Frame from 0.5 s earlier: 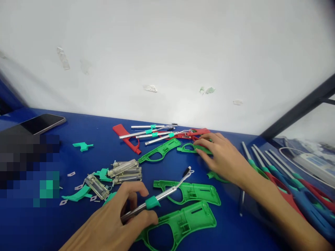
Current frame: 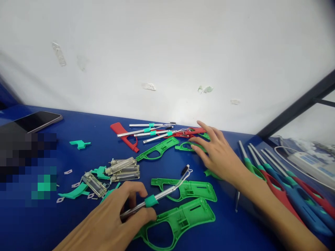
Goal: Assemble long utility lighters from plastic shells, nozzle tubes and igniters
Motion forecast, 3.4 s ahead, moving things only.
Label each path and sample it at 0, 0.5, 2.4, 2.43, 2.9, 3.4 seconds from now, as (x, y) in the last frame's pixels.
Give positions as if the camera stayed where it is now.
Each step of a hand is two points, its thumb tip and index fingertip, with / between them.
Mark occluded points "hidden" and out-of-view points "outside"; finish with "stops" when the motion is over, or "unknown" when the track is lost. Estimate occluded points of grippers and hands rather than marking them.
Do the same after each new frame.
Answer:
left hand: (138, 198)/(142, 200) (129, 217)/(145, 208) (142, 206)/(142, 205) (143, 206)/(141, 204) (143, 211)/(137, 199) unknown
right hand: (194, 145)/(190, 141) (191, 145)/(191, 128) (194, 146)/(189, 150) (193, 148)/(188, 152) (170, 187)/(170, 183) (170, 189)/(168, 181)

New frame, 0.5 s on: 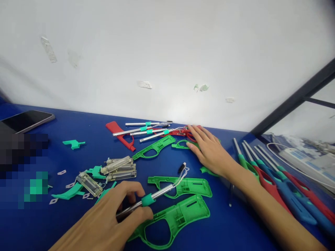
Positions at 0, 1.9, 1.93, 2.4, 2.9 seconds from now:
metal nozzle tube with igniter: (152, 198) (152, 197) (152, 197) (149, 192) (147, 195)
left hand: (126, 216)/(142, 206) (139, 205)/(139, 204) (140, 205)/(138, 203) (140, 209)/(133, 198) unknown
right hand: (188, 144)/(188, 127) (190, 144)/(185, 148) (189, 146)/(184, 150) (167, 185)/(167, 181) (166, 187)/(165, 180)

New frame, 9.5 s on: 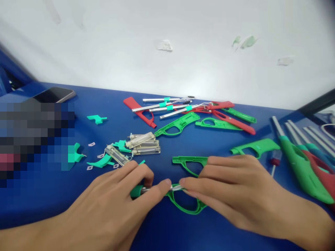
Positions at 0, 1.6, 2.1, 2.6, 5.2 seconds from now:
metal nozzle tube with igniter: (143, 190) (145, 199) (142, 194) (142, 195) (144, 194)
right hand: (196, 188)/(188, 188) (194, 197)/(191, 192) (197, 198)/(192, 197) (195, 187)/(193, 189) (204, 181)/(203, 178)

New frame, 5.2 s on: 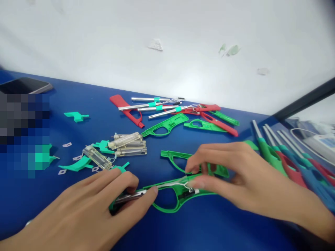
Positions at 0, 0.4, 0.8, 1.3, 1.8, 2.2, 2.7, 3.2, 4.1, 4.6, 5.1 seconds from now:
metal nozzle tube with igniter: (125, 199) (123, 199) (131, 197) (117, 202) (120, 199) (157, 186) (136, 196) (136, 196) (119, 199) (116, 199) (118, 200)
teal plastic trigger: (121, 168) (121, 168) (121, 168) (121, 168) (116, 169) (154, 168) (149, 166) (152, 187) (165, 197) (162, 197) (160, 191)
right hand: (188, 183)/(189, 179) (187, 195)/(194, 193) (184, 195)/(191, 196) (181, 187)/(194, 191) (181, 185)/(193, 190) (182, 185)/(196, 190) (179, 189)/(188, 195) (178, 195)/(186, 199) (181, 185)/(185, 192) (180, 193)/(182, 195) unknown

